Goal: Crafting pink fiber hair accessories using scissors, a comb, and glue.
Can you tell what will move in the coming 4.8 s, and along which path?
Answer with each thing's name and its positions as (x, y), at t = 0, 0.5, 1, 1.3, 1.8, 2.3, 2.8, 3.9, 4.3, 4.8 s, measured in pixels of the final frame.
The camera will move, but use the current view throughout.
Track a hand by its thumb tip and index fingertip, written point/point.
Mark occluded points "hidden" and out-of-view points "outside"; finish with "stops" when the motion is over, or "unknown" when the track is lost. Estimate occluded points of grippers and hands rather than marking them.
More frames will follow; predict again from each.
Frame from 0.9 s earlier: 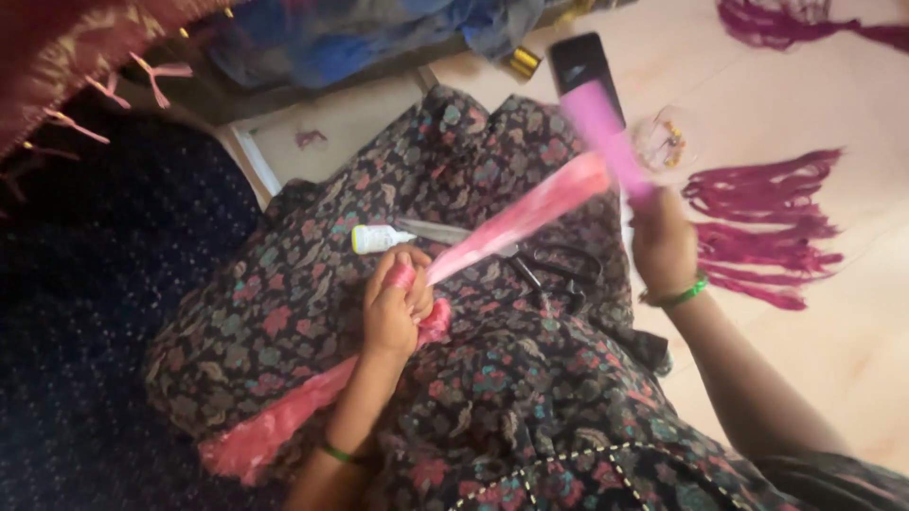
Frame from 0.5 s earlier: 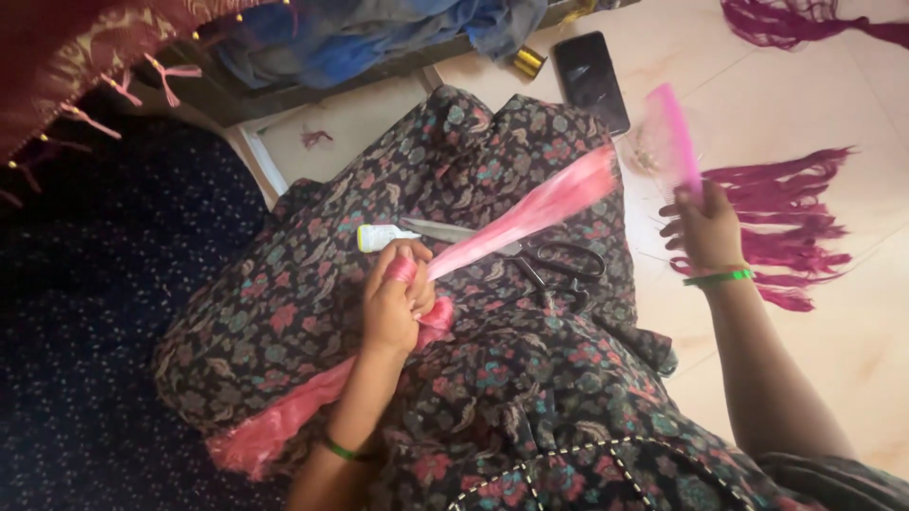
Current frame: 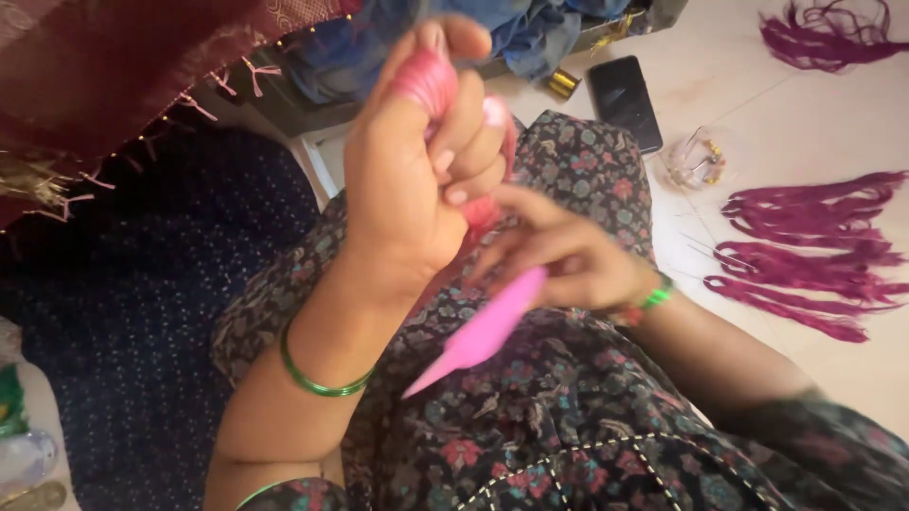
pink plastic comb: (486, 326) (649, 205) (569, 196) (770, 108) (574, 181) (570, 199) (624, 147) (612, 155) (614, 133) (711, 105)
light pink fiber bundle: (452, 128) (304, 260) (414, 299) (421, 309) (390, 306) (393, 311) (397, 311) (386, 315) stops
left hand: (424, 44)/(469, 57) (192, 210)/(205, 211) (346, 262)/(358, 261) (371, 270)/(380, 269) (323, 284)/(328, 277) (334, 285)/(338, 278) (336, 283)/(345, 279) (324, 293)/(329, 286) stops
right hand: (532, 298)/(511, 287) (696, 218)/(670, 218) (647, 215)/(651, 214) (723, 176)/(720, 177) (674, 207)/(676, 200) (663, 212)/(660, 205) (652, 198)/(662, 192) (645, 199)/(653, 195) (676, 184)/(684, 180) (718, 178)/(723, 177)

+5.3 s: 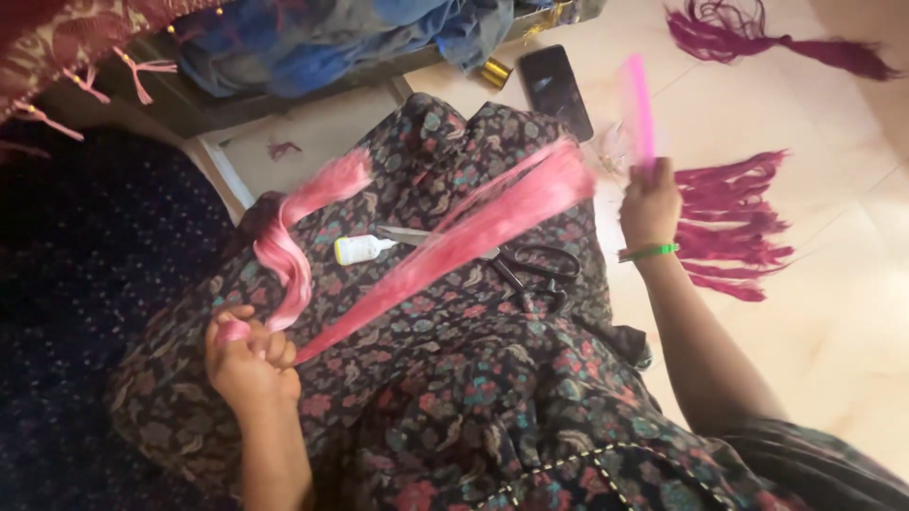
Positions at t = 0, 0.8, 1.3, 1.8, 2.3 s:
pink plastic comb: (639, 114) (598, 133) (511, 195) (516, 209) (532, 118)
light pink fiber bundle: (324, 341) (307, 343) (302, 342) (307, 348) (306, 332)
left hand: (243, 320)/(245, 312) (215, 325)/(216, 318) (215, 329)/(220, 321) (223, 330)/(224, 320) (224, 318)/(227, 311)
right hand: (620, 175)/(627, 172) (595, 194)/(601, 191) (584, 216)/(591, 201) (582, 225)/(579, 219) (599, 178)/(598, 175)

